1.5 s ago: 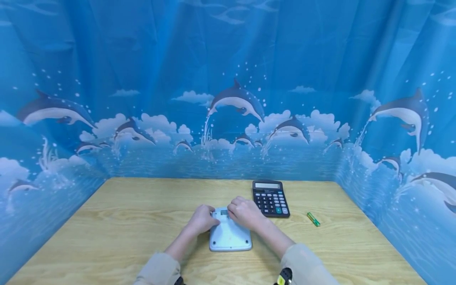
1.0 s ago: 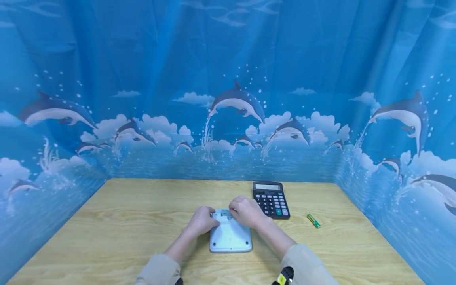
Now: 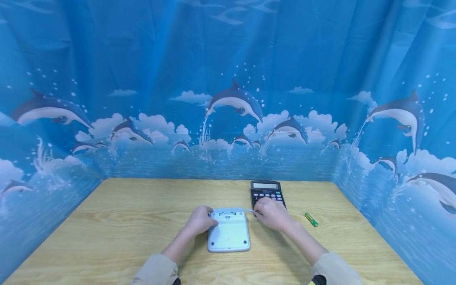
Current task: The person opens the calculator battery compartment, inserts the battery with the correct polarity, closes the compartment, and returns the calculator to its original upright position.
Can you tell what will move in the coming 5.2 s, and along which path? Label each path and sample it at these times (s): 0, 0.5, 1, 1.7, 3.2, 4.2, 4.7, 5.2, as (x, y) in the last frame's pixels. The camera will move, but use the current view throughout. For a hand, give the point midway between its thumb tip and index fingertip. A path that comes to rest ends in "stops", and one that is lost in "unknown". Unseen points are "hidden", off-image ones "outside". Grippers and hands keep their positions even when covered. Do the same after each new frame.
small pale blue battery cover: (253, 211) (257, 221) (259, 224) (258, 226) (262, 226) stops
right hand: (254, 213) (258, 224) (261, 228) (259, 231) (284, 208) (305, 210) (309, 215) (312, 220)

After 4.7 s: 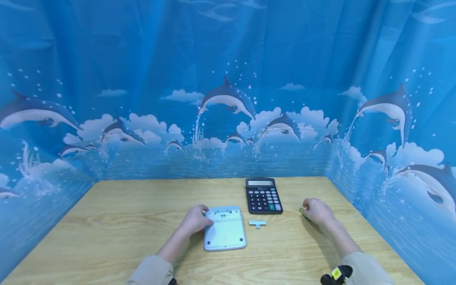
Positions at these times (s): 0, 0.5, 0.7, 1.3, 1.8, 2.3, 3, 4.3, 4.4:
green and yellow battery: (305, 215) (304, 212) (304, 212) (303, 207) (302, 204) (296, 200) (286, 200) (265, 197) (263, 197)
right hand: (304, 210) (306, 215) (307, 217) (305, 211) (303, 210) (295, 207) (283, 201) (262, 200) (260, 199)

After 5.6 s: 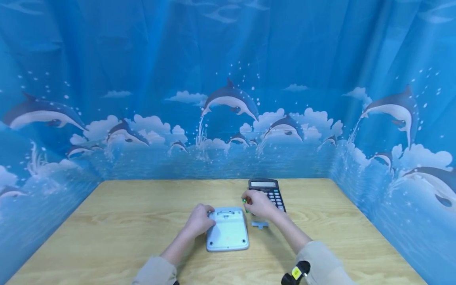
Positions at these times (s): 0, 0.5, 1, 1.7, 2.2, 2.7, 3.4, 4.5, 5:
green and yellow battery: (246, 200) (237, 199) (226, 204) (224, 206) (222, 209) (222, 209) (222, 210) hidden hidden
right hand: (242, 203) (233, 202) (223, 206) (221, 209) (218, 211) stops

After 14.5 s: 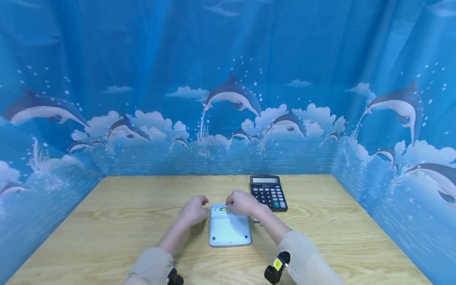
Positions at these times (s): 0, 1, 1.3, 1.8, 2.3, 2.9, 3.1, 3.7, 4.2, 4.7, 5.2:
small pale blue battery cover: (256, 220) hidden hidden (261, 219) (260, 218) (259, 214) (257, 210) (247, 206) (236, 205) (229, 207) (225, 207)
left hand: (207, 206) (209, 210) (215, 211) stops
right hand: (225, 208) (240, 215) (252, 215) (261, 222) (260, 222) (260, 215) (258, 212) (243, 205) (234, 204) (228, 207) (227, 209)

